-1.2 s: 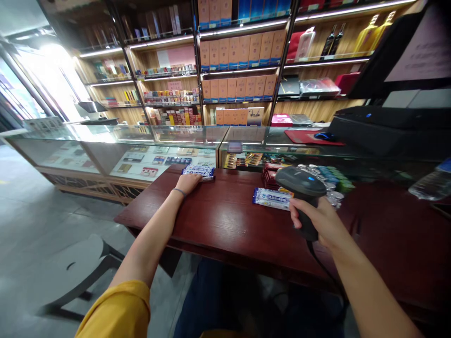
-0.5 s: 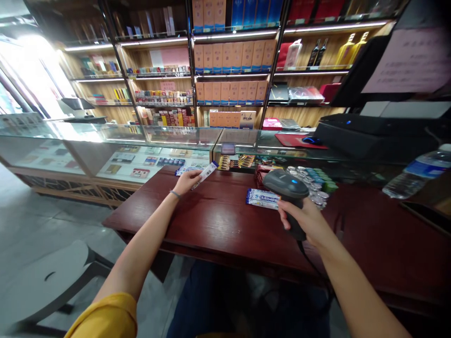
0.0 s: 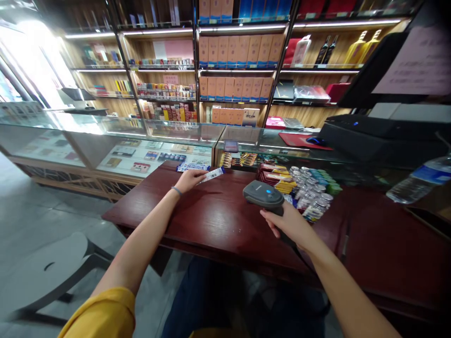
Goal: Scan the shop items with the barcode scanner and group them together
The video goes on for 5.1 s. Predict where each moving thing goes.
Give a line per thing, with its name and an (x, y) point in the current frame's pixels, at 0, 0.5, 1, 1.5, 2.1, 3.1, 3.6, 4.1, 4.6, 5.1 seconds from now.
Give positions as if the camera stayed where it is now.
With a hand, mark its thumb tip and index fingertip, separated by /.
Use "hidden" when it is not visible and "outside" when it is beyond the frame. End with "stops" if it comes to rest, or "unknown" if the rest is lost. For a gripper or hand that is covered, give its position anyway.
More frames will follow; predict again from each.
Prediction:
black handheld barcode scanner: (266, 200) (271, 201) (329, 198) (362, 209) (366, 213) (330, 197) (301, 192) (297, 190) (303, 194) (275, 203)
blue and white candy packet: (210, 176) (210, 175) (220, 172) (271, 198) (271, 197) (270, 198) (270, 198) (270, 198) (270, 198) hidden
blue and white candy packet: (192, 168) (192, 168) (192, 168) (192, 168) (192, 168) (192, 168) (192, 168) (196, 168) (198, 167) (207, 180)
left hand: (207, 177)/(209, 173) (207, 177)/(209, 174) (217, 177)/(218, 170) (258, 193)/(263, 192) (269, 206)/(276, 206) (195, 169)/(196, 165) (190, 173)/(194, 167) (195, 172)/(196, 171) (198, 169)/(199, 170) (211, 175)/(211, 177)
right hand: (260, 211)/(265, 211) (264, 211)/(270, 213) (313, 207)/(320, 216) (342, 215)/(346, 224) (345, 219)/(352, 232) (313, 206)/(320, 220) (287, 200)/(294, 212) (284, 199)/(290, 209) (288, 202)/(295, 212) (267, 213)/(274, 218)

